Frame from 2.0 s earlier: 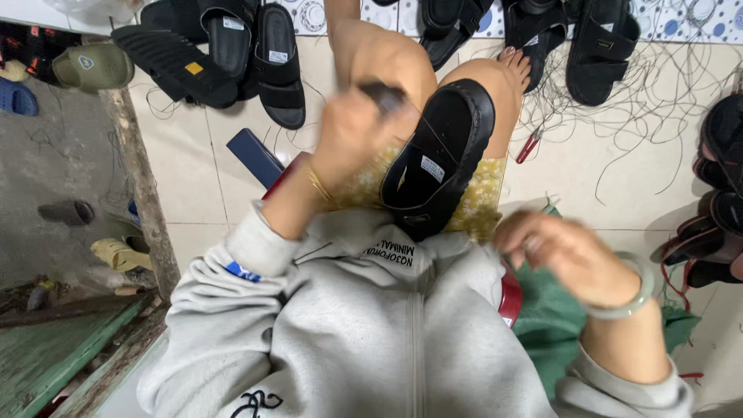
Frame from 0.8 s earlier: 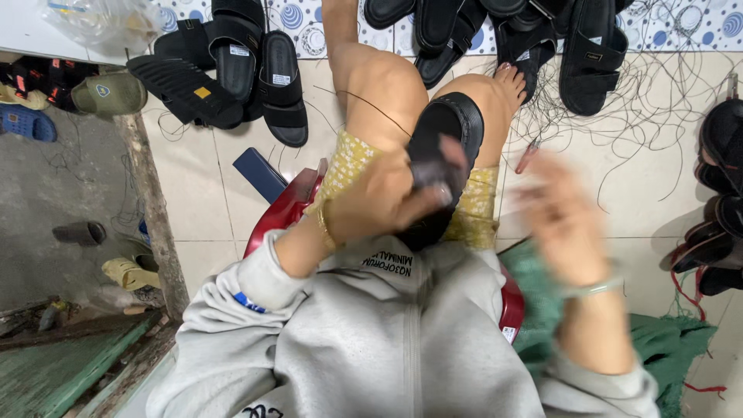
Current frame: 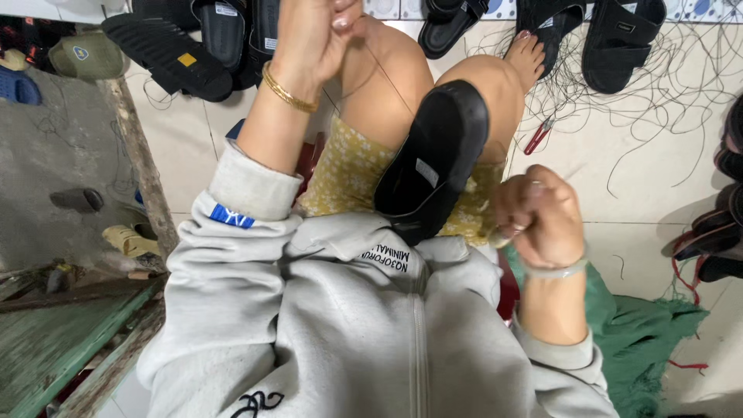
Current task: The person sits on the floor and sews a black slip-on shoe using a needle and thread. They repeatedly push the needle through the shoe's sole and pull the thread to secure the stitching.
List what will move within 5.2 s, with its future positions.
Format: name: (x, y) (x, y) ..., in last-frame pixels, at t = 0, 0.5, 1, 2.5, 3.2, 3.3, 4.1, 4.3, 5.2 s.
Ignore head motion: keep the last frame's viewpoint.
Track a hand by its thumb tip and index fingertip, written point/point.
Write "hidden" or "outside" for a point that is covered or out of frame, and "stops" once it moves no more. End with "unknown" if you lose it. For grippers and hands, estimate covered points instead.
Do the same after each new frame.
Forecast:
wooden-handled stitching awl: (506, 231) hidden hidden (476, 182) (487, 191) (490, 195) (508, 220) (497, 238) (521, 253)
black sewing thread: (389, 81) hidden hidden hidden hidden hidden (377, 116) (378, 118) (396, 100)
left hand: outside (360, 140)/(351, 135) (426, 191)/(410, 102) (388, 196)/(359, 189) (416, 198)/(432, 150) (439, 186)/(412, 175) (419, 183)/(380, 185) (450, 234)/(433, 211) outside/(314, 10)
right hand: (520, 192)/(534, 212) (544, 208)/(547, 180) (497, 216)/(480, 178) (479, 189)/(474, 153) (496, 211)/(484, 156) (537, 225)/(510, 168) (486, 204)/(487, 213) (510, 229)/(507, 183) (543, 198)/(548, 226)

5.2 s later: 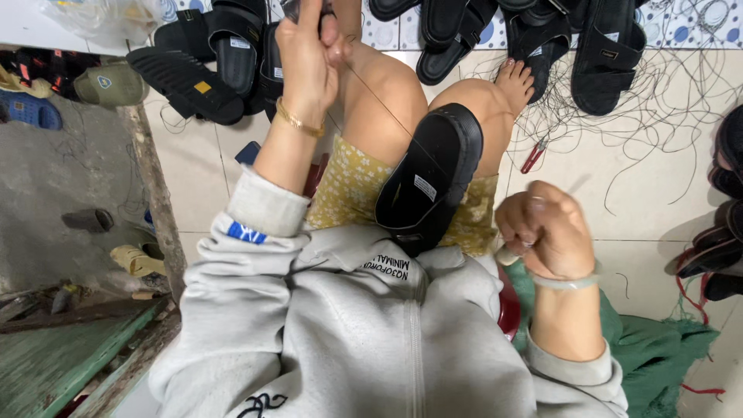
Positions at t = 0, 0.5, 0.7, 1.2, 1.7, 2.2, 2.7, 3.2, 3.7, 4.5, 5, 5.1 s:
wooden-handled stitching awl: (511, 252) (481, 188) (476, 184) (469, 176) (477, 196) (495, 203) (513, 209) (532, 215) (501, 197) (600, 185) (514, 202) (512, 210)
black sewing thread: (392, 114) (346, 159) (364, 144) (346, 144) (321, 151) (408, 170) (504, 191) (383, 96) (379, 97) (368, 95) (415, 102) (488, 180)
left hand: outside/(319, 37) (156, 98)/(160, 109) (217, 118)/(211, 94) (460, 198)/(460, 104) (427, 185)/(413, 154) (424, 170)/(421, 168) (446, 185)/(460, 158) (234, 23)/(193, 39) (437, 188)/(414, 166) (421, 184)/(436, 154) (389, 69)/(399, 51) outside
right hand: (529, 199)/(535, 226) (507, 221)/(489, 180) (495, 217)/(479, 179) (479, 205)/(472, 174) (472, 213)/(475, 176) (477, 191)/(460, 153) (576, 250)/(548, 193) (507, 217)/(504, 195) (470, 189)/(475, 185) (594, 193)/(610, 152) (490, 195)/(487, 189) (527, 185)/(524, 202)

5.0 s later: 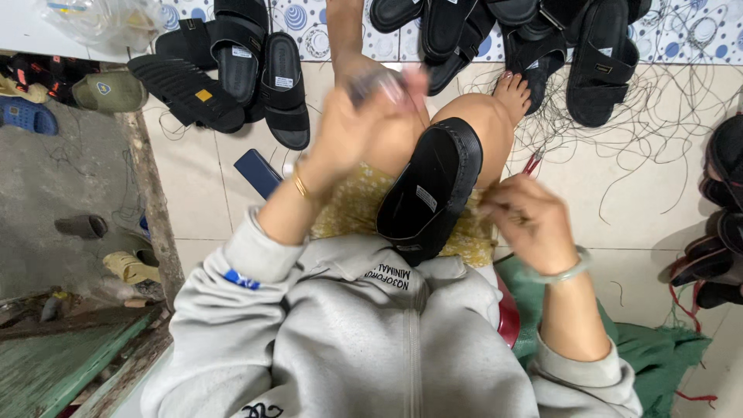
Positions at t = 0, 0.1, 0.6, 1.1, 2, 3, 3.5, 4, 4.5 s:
black slip-on sandal: (431, 190) (431, 190) (437, 185) (429, 189) (437, 190) (432, 185) (436, 191) (430, 191) (432, 206)
wooden-handled stitching awl: (514, 216) (513, 225) (558, 205) (474, 187) hidden hidden hidden hidden hidden
black sewing thread: (418, 118) (490, 195) (366, 138) (362, 166) (351, 159) hidden hidden (394, 134) (378, 143)
left hand: (395, 88)/(404, 71) (343, 18)/(376, 14) (451, 217)/(423, 200) (280, 125)/(272, 103) (461, 205)/(453, 122) (424, 211)/(419, 200) (438, 207)/(450, 169) (382, 120)/(364, 108) (432, 222)/(420, 219)
right hand: (491, 209)/(488, 203) (528, 201)/(525, 218) (533, 195)/(536, 192) (496, 220)/(480, 186) (500, 219)/(483, 184) (479, 205)/(471, 170) (524, 216)/(489, 168) (527, 249)/(521, 258) (468, 216)/(475, 213)

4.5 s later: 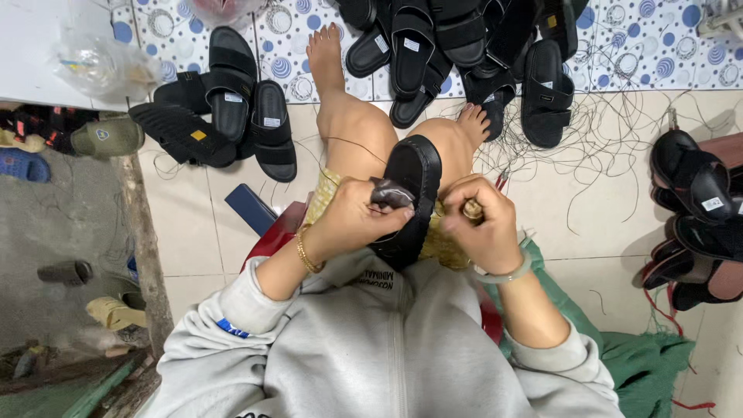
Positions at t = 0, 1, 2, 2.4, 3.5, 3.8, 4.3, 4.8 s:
wooden-handled stitching awl: hidden hidden hidden (462, 218) (445, 178) (442, 177) (436, 173) (443, 179)
black sewing thread: (358, 146) hidden (346, 153) (344, 138) (340, 96) (340, 96) (340, 96) (382, 123)
left hand: (408, 211)/(398, 210) (363, 216)/(365, 206) (261, 127)/(269, 110) (407, 192)/(394, 184) (433, 202)/(406, 146) (430, 198)/(390, 183) (434, 200)/(409, 139) (401, 177)/(395, 177)

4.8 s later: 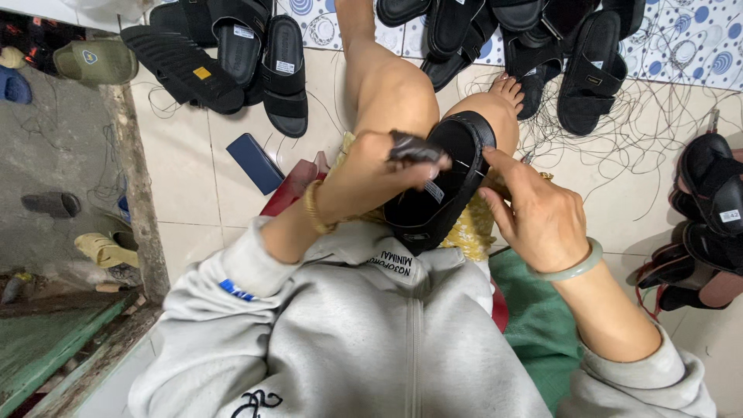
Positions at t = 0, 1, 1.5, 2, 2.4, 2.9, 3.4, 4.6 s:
wooden-handled stitching awl: (488, 178) (520, 237) (537, 270) (528, 206) (523, 200) (516, 191) (567, 219) (486, 167)
black sewing thread: (425, 103) (513, 180) (501, 197) (400, 106) (388, 104) (438, 137) (502, 179) (373, 127)
left hand: (449, 176)/(439, 173) (461, 197)/(482, 143) (457, 167)/(442, 139) (409, 148)/(369, 151) (460, 198)/(444, 190) (443, 76)/(462, 70) (431, 75)/(417, 107) (480, 185)/(467, 117)
right hand: (485, 191)/(489, 158) (584, 228)/(556, 184) (524, 278)/(533, 188) (505, 202)/(505, 193) (575, 203)/(574, 162) (513, 182)/(508, 165) (587, 169)/(578, 187) (492, 190)/(495, 180)

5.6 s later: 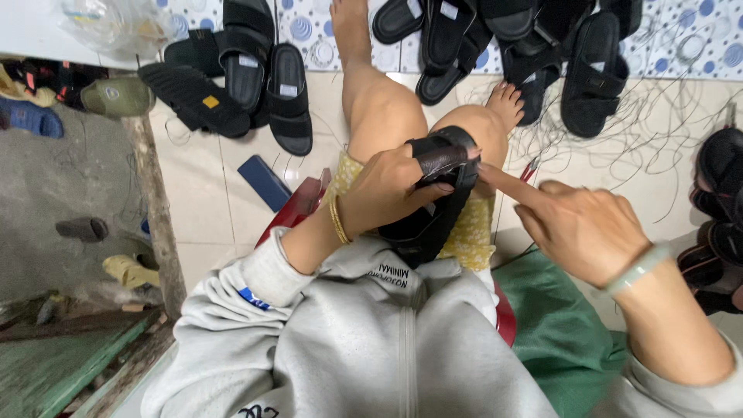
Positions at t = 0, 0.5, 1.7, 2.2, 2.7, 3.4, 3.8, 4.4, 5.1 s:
black slip-on sandal: (433, 195) (426, 196) (426, 196) (426, 196) (417, 213) (446, 234) (442, 208) stops
wooden-handled stitching awl: hidden hidden (508, 194) (537, 221) (452, 150) (489, 227) (475, 232) (471, 228) hidden
black sewing thread: (376, 138) (385, 134) hidden (488, 181) (359, 139) (353, 172) (346, 204) stops
left hand: (444, 192)/(434, 165) (373, 108)/(346, 120) (409, 88)/(425, 91) (401, 50)/(393, 64) (107, 139)/(106, 163) (159, 192)/(143, 196) (452, 237)/(453, 173) (453, 230)/(454, 172) (454, 229)/(455, 176)
right hand: (524, 206)/(490, 165) (538, 227)/(507, 226) (503, 191)/(492, 165) (556, 171)/(547, 191) (432, 175)/(438, 138) (471, 231)/(481, 204) (487, 262)/(483, 228) (480, 255)/(473, 226) (465, 236)/(465, 200)

